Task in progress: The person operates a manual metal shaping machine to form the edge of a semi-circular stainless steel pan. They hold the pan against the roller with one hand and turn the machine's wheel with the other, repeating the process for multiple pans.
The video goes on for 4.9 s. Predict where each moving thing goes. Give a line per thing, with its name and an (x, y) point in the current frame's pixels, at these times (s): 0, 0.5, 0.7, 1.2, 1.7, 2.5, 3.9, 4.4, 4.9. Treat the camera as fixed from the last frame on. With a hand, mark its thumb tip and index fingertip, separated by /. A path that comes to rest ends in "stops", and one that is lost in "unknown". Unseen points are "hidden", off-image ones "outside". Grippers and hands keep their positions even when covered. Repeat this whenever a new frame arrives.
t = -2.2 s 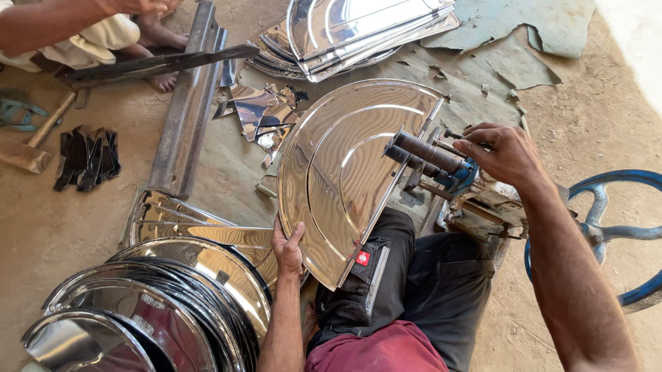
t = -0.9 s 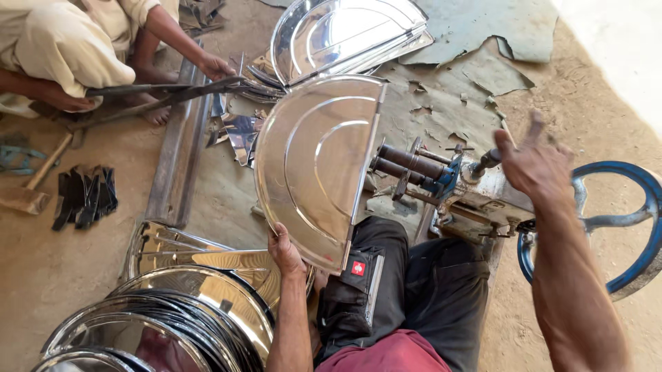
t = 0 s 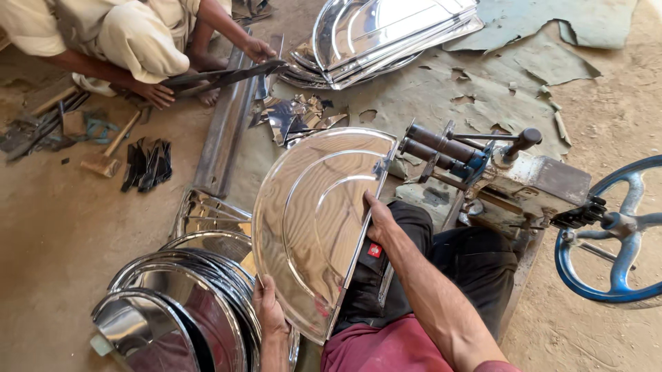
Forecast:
semi-circular stainless steel pan: (316, 222) (318, 221) (322, 217) (322, 211) (319, 196) (325, 205) (318, 220) (313, 223) (322, 236)
left hand: (268, 275)/(272, 267) (275, 263)/(280, 259) (279, 258)/(282, 253) (296, 257)/(270, 251) (359, 191)/(362, 184) (314, 210)/(293, 194) (283, 255)/(286, 257) (297, 260)/(301, 261) (303, 263)/(305, 266)
right hand: (362, 182)/(351, 187) (344, 214)/(347, 205) (347, 213)/(347, 203) (344, 215)/(345, 202) (346, 214)/(345, 201) (346, 217)/(344, 203) (342, 208)/(343, 202) (333, 208)/(329, 211) (349, 216)/(338, 222)

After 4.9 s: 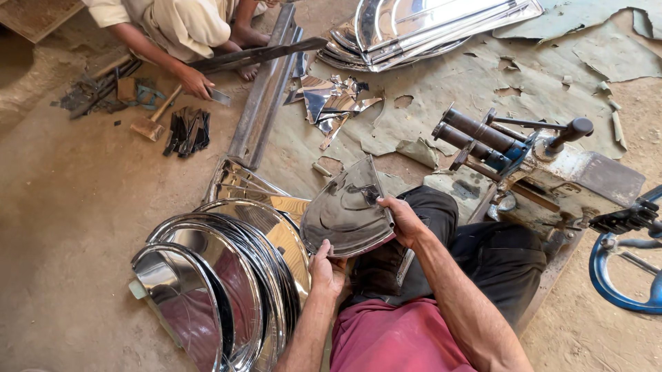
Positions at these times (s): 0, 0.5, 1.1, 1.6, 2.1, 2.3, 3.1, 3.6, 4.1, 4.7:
semi-circular stainless steel pan: (348, 214) (351, 214) (348, 215) (349, 195) (377, 146) (393, 149) (389, 144) stops
left hand: (326, 239)/(328, 242) (330, 240)/(328, 238) (336, 245)/(324, 237) (331, 234)/(319, 210) (343, 177)/(337, 157) (359, 190)/(350, 172) (351, 216)/(347, 208) (381, 194)/(374, 188) (344, 244)/(344, 241) (225, 314)/(198, 316)
right hand: (377, 197)/(366, 201) (384, 202)/(372, 205) (385, 214)/(375, 208) (392, 225)/(383, 213) (426, 230)/(412, 222) (427, 230)/(413, 221) (412, 227)/(403, 218) (424, 230)/(417, 222) (406, 213)/(395, 209) (360, 225)/(355, 215)

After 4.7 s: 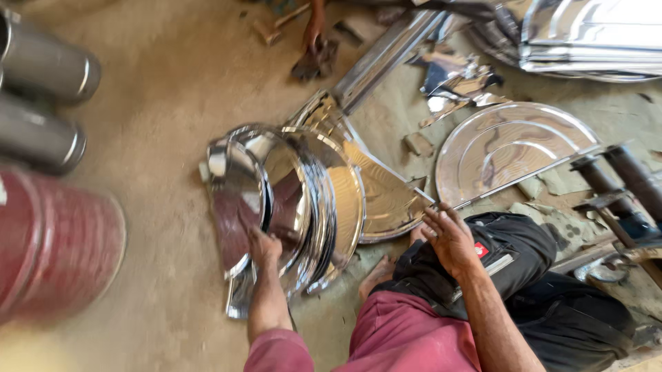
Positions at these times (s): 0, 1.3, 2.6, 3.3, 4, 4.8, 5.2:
semi-circular stainless steel pan: (236, 205) (334, 145) (446, 179) (471, 142) (468, 145) (472, 138) (476, 135)
left hand: (274, 227)/(251, 217) (289, 172)/(286, 167) (387, 197)/(371, 183) (421, 127)/(396, 106) (423, 121)/(402, 95) (432, 115)/(414, 86) (432, 114)/(412, 88)
right hand: (442, 213)/(438, 201) (444, 211)/(437, 195) (491, 228)/(491, 213) (524, 214)/(514, 210) outside outside outside

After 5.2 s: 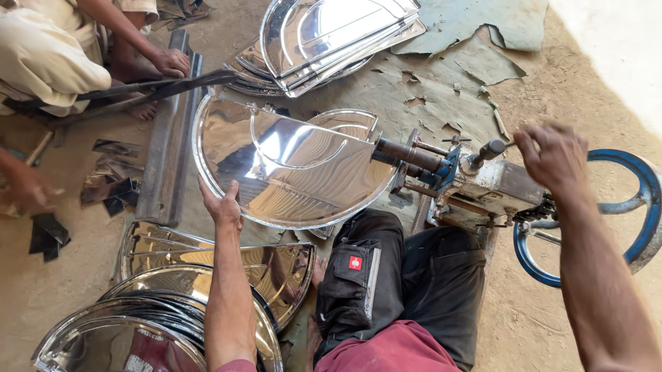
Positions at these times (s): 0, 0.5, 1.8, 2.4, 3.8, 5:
dark metal screw lever with knob: (509, 144) (478, 174) (456, 132) (509, 172) stops
left hand: (236, 183)/(201, 172) (241, 189)/(209, 179) (243, 196)/(209, 188) (239, 196)/(212, 187) (214, 199)/(231, 205) (208, 180)/(226, 186)
right hand: (515, 137)/(519, 141) (463, 208)/(468, 199) (424, 117)/(428, 110) (549, 183)/(544, 197) (635, 178)/outside (628, 163)/(638, 180)

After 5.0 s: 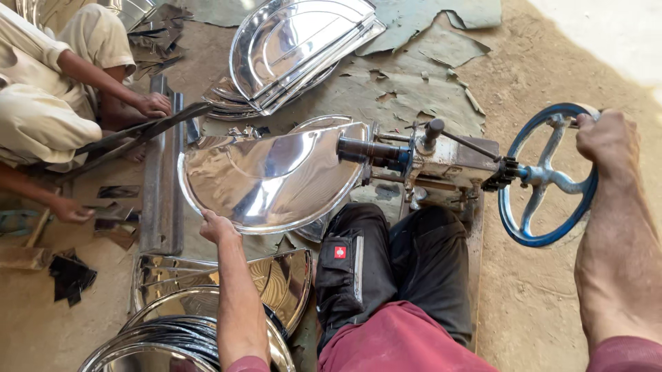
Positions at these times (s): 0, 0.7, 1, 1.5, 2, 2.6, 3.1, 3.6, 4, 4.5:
semi-circular stainless steel pan: (274, 181) (280, 186) (281, 186) (279, 186) (283, 185) (289, 184) (288, 174) (292, 175) (295, 168) (301, 167)
dark metal screw lever with knob: (468, 145) (468, 145) (454, 141) (466, 127) stops
left hand: (201, 205)/(219, 209) (221, 227)/(234, 230) (209, 217)/(220, 225) (206, 219)/(221, 224) (210, 220)/(226, 221) (219, 226)/(230, 229) (211, 219)/(228, 221) (216, 210)/(232, 214) (215, 214)/(233, 219) (223, 197)/(196, 206)
right hand: (580, 116)/(595, 130) (592, 181)/(612, 177) (480, 130)/(479, 145) (499, 88)/(503, 92) (579, 118)/(595, 122) (605, 138)/(605, 145) (593, 150)/(605, 155) (597, 129)/(629, 124) (589, 162)/(598, 164) unknown

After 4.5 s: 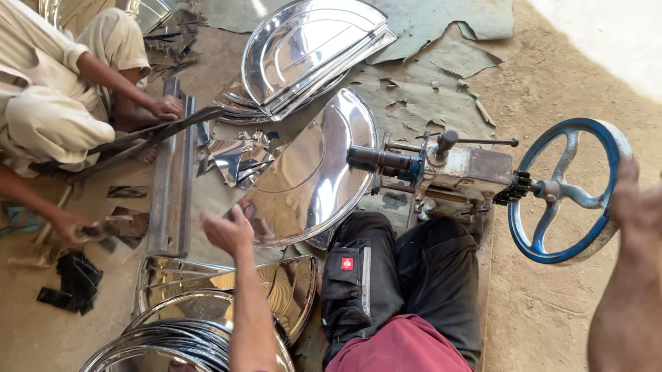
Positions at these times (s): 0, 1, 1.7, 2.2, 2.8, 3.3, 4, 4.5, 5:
semi-circular stainless steel pan: (310, 176) (315, 175) (316, 167) (313, 172) (316, 162) (318, 159) (319, 156) (321, 148) (322, 147)
left hand: (232, 204)/(205, 212) (258, 203)/(243, 206) (259, 203)/(246, 209) (265, 200)/(250, 208) (267, 202)/(253, 209) (264, 202)/(260, 211) (265, 203)/(263, 215) (281, 201)/(279, 214) (295, 203)/(289, 214)

